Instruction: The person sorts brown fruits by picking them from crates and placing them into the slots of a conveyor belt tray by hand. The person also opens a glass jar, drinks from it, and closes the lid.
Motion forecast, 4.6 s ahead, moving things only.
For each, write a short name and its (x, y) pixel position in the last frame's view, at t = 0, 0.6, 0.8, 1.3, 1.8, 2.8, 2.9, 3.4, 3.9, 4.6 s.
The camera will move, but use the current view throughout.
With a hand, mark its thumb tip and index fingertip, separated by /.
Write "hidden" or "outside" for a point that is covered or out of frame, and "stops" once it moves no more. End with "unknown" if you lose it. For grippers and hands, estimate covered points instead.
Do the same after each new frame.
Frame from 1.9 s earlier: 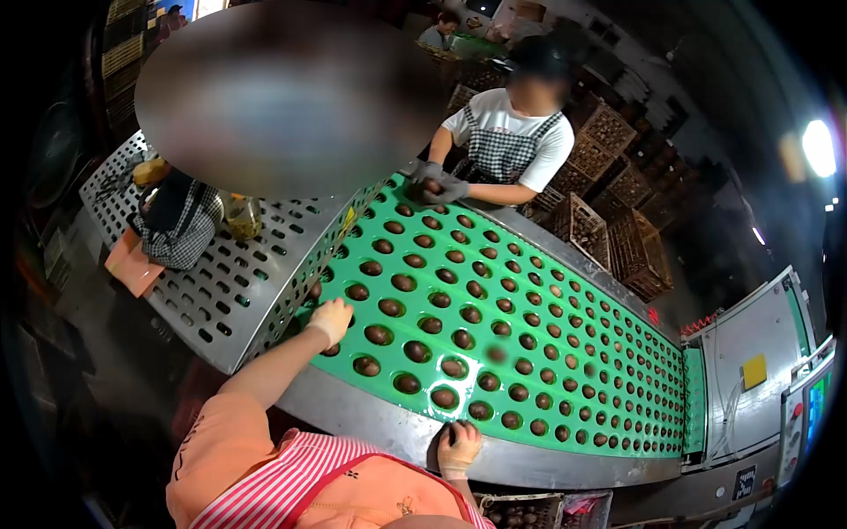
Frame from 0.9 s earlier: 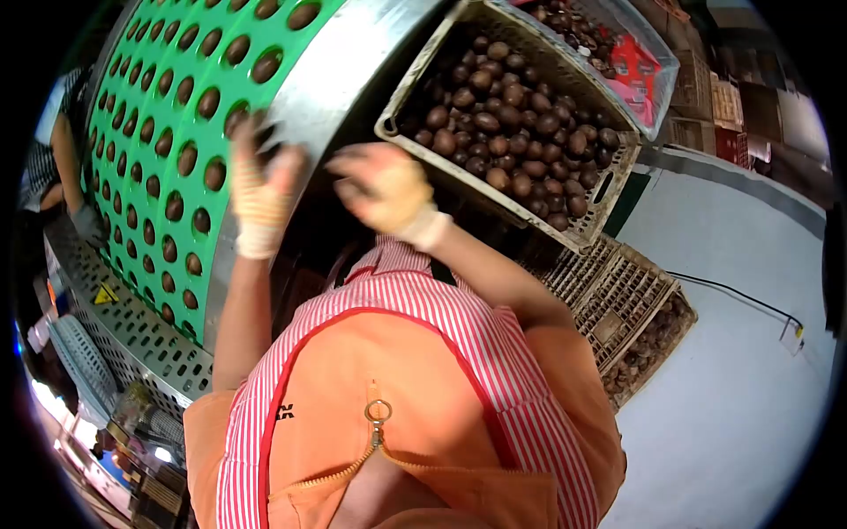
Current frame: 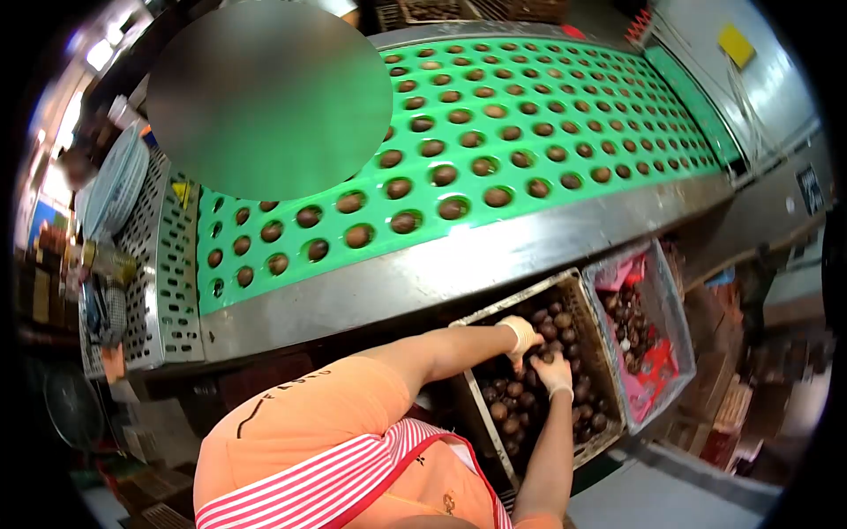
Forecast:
handful of brown fruits: (541, 352) (475, 384) (471, 384) (486, 388) (290, 236) hidden hidden hidden hidden hidden
left hand: (515, 374)/(540, 342) (458, 400)/(488, 362) (461, 393)/(487, 358) (475, 399)/(503, 362) (290, 251)/(297, 229) (294, 179)/(297, 161) (304, 198)/(310, 174) (277, 272)/(282, 258) (346, 237)/(347, 229) (268, 269)/(278, 259)
right hand: (530, 362)/(552, 352) (490, 373)/(480, 366) (488, 374)/(476, 363) (506, 381)/(499, 369) (285, 238)/(289, 221) (311, 156)/(324, 133) (301, 158)/(316, 143) (286, 223)/(282, 207) (380, 306)/(385, 295) (388, 386)/(391, 374)

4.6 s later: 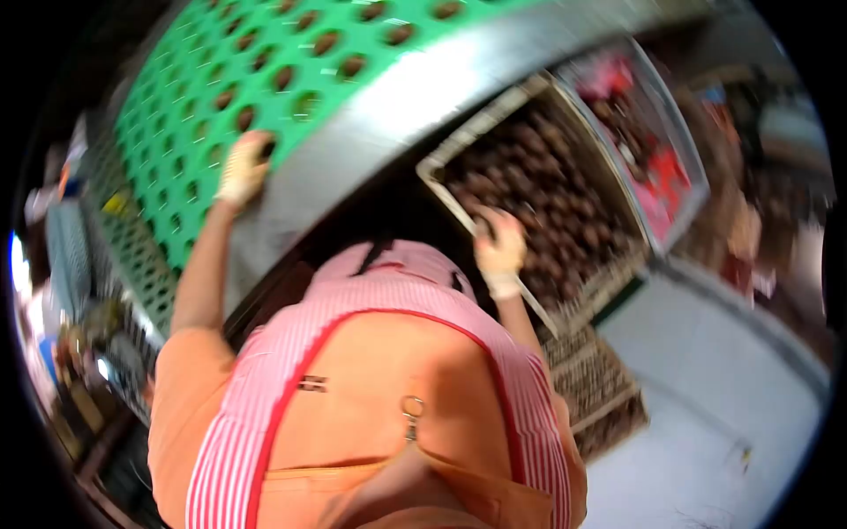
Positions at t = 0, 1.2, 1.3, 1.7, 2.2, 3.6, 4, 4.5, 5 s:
handful of brown fruits: hidden (512, 211) (517, 213) (515, 219) (520, 212) (188, 175) (182, 162) hidden hidden
left hand: (265, 157)/(273, 138) (495, 225)/(499, 205) (508, 228)/(509, 210) (502, 238)/(515, 198) (539, 215)/(537, 178) (192, 197)/(175, 184) (185, 170)/(181, 156) (210, 149)/(209, 141) (239, 188)/(235, 177)
right hand: (482, 225)/(483, 208) (509, 229)/(511, 212) (512, 223)/(517, 204) (516, 215)/(516, 202) (549, 191)/(520, 195) (203, 161)/(180, 154) (191, 122)/(175, 130) (235, 90)/(243, 77) (298, 121)/(288, 99)

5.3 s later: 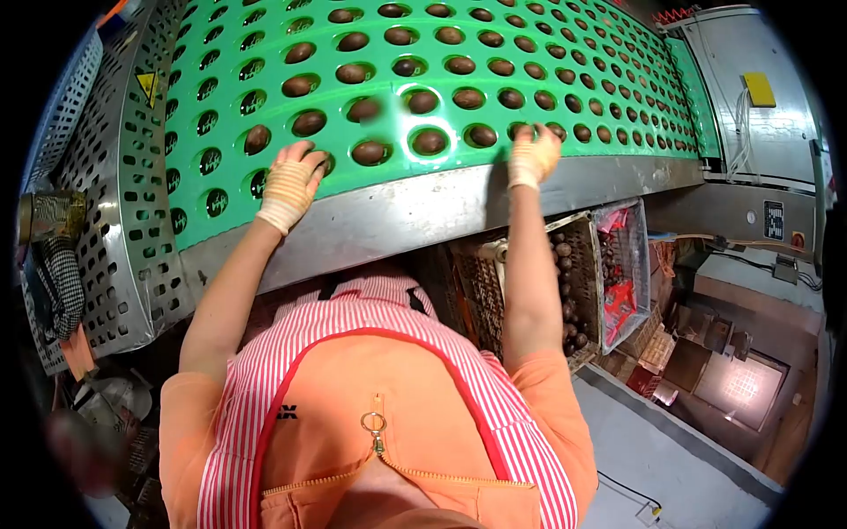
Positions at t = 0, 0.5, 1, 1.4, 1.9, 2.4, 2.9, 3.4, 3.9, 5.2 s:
handful of brown fruits: hidden hidden hidden hidden hidden hidden hidden (538, 330) (535, 331) (207, 159)
left hand: (321, 167)/(322, 154) (328, 234)/(328, 213) (532, 311)/(536, 294) (476, 297)/(477, 274) (228, 391)/(230, 392) (289, 354)/(281, 345) (484, 279)/(485, 260) (512, 335)/(519, 320) (509, 343)/(512, 322) (232, 180)/(217, 181)
right hand: (523, 128)/(534, 123) (557, 126)/(561, 126) (590, 346)/(609, 345) (516, 262)/(535, 257) (496, 253)/(516, 245) (495, 276)/(507, 266) (500, 320)/(500, 299) (568, 334)/(565, 325) (565, 338)/(557, 327) (265, 98)/(254, 85)

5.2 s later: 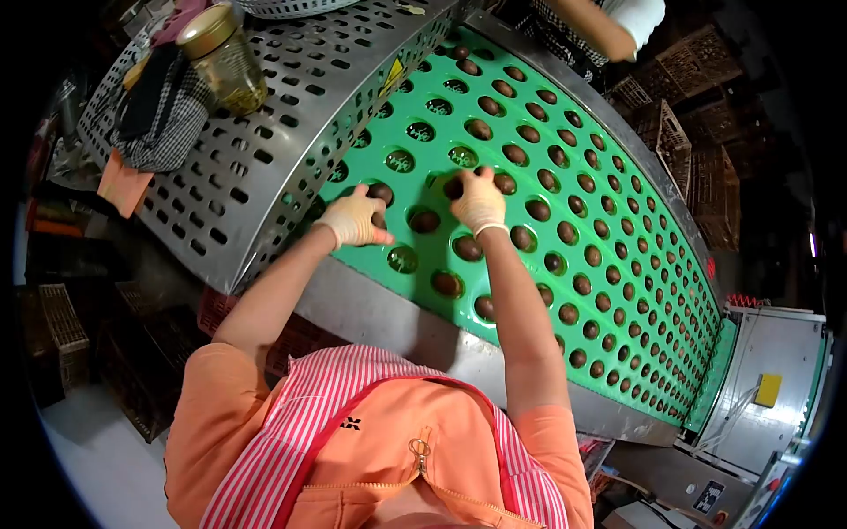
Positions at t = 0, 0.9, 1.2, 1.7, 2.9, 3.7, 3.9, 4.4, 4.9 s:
handful of brown fruits: (380, 201) (441, 105) (457, 138) (413, 265) hidden hidden hidden hidden hidden
handful of brown fruits: hidden hidden hidden hidden (502, 491) (501, 493) (502, 494) (503, 482) (519, 483)
left hand: (386, 243)/(371, 225) (445, 109)/(450, 100) (466, 146)/(468, 137) (415, 270)/(423, 263) (483, 491)/(513, 480) (483, 492)/(514, 477) (486, 492)/(513, 479) (486, 489)/(508, 472) (506, 492)/(530, 470)
right hand: (460, 201)/(460, 179) (468, 181)/(476, 148) (477, 193)/(491, 174) (501, 352)/(507, 344) (507, 493)/(513, 496) (516, 495)/(507, 491) (515, 499)/(510, 493) (515, 484)/(507, 479) (530, 482)/(526, 471)

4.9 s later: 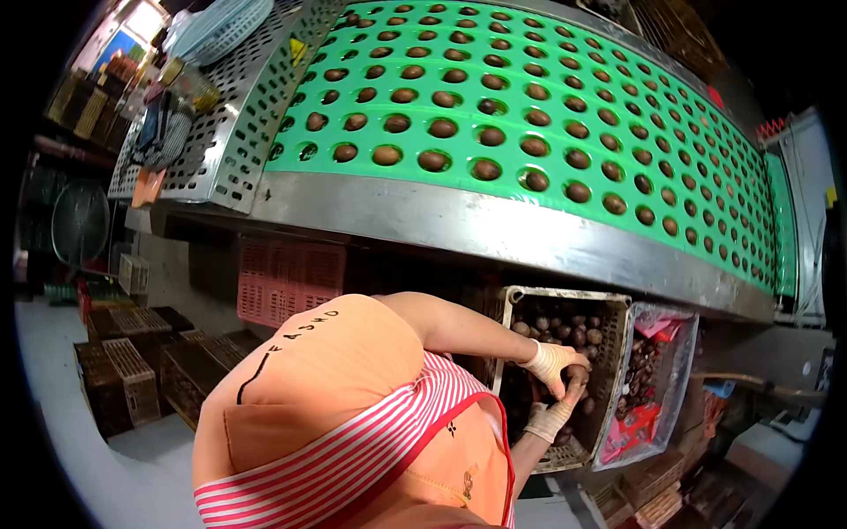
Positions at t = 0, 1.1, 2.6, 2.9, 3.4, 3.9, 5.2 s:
glass jar of tea: (195, 86) (195, 86) (224, 86) (183, 115) (145, 117) (134, 111) (125, 108)
gold jar lid: (172, 71) (172, 71) (201, 116) (202, 122) (179, 128) (168, 131) (158, 138)
handful of brown fruits: (568, 381) (285, 121) hidden hidden hidden hidden hidden
left hand: (553, 398)/(584, 365) (302, 156)/(290, 128) (198, 117)/(194, 112) (200, 121)/(200, 118) (181, 127)/(178, 123) (172, 132)/(169, 125) (162, 136)/(157, 133)
right hand: (582, 376)/(580, 369) (298, 126)/(291, 108) (205, 117)/(217, 89) (177, 123)/(180, 100) (143, 123)/(141, 109) (133, 115)/(128, 107) (127, 114)/(113, 103)

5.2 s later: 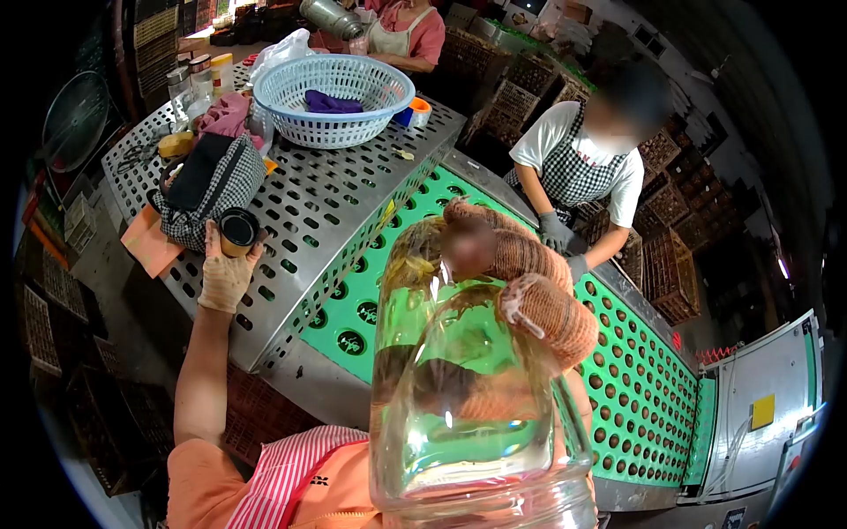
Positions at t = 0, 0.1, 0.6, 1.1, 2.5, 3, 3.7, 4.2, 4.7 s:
glass jar of tea: (474, 377) (474, 379) (467, 371) hidden (481, 386) (485, 395) (480, 390) (490, 394) (413, 404)
gold jar lid: (238, 231) (236, 231) (231, 234) (224, 235) (217, 241) stops
left hand: (253, 243)/(244, 223) (256, 245)/(243, 221) (245, 243)/(236, 221) (243, 246)/(229, 220) (233, 249)/(223, 225) (233, 251)/(219, 226) (190, 242)/(203, 226) (187, 243)/(200, 229) (233, 257)/(223, 235)
right hand: (403, 345)/(445, 305) (398, 346)/(449, 308) (390, 338)/(435, 290) unknown

